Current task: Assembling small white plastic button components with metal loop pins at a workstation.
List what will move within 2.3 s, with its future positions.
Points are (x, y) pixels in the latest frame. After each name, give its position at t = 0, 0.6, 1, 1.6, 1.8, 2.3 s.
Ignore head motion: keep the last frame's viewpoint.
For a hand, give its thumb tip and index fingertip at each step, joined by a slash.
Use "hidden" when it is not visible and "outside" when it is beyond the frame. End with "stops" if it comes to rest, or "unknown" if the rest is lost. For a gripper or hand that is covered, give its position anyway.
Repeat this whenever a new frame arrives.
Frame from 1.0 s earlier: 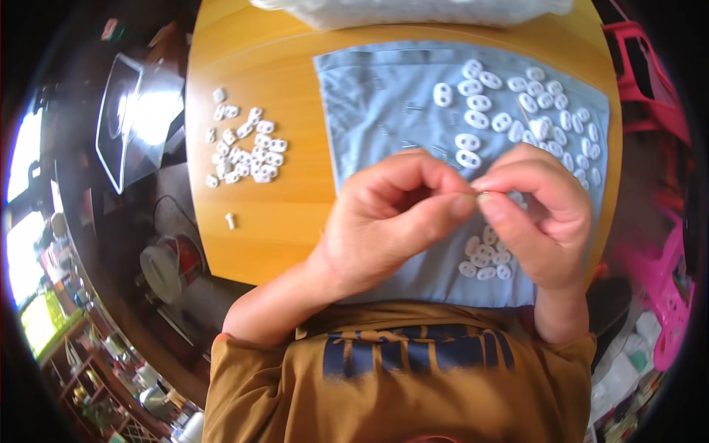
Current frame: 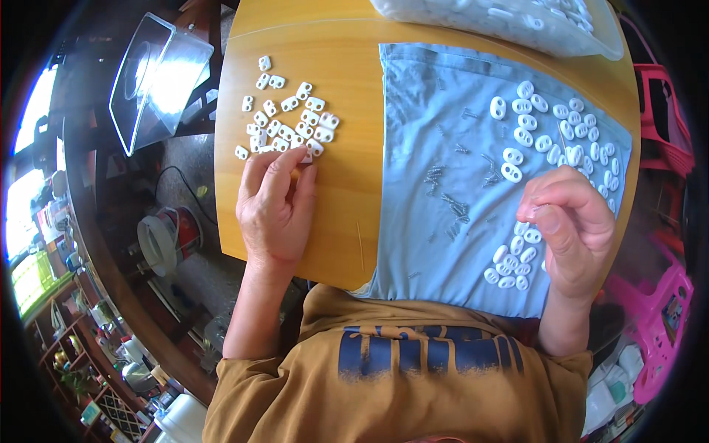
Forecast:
white two-hole plastic button piece: (306, 156) (330, 166) (531, 201) (558, 199) (561, 200) (555, 194)
small metal pin: hidden hidden (528, 206) (539, 197) (539, 196) (533, 193)
left hand: (304, 169)/(302, 155) (316, 166)/(318, 162) (482, 191)/(486, 186) (507, 201)/(506, 186) stops
right hand: (535, 216)/(538, 200) (537, 209)/(537, 196) (540, 215)/(532, 201) (555, 201)/(538, 189) (555, 201)/(540, 187) (545, 203)/(536, 192)

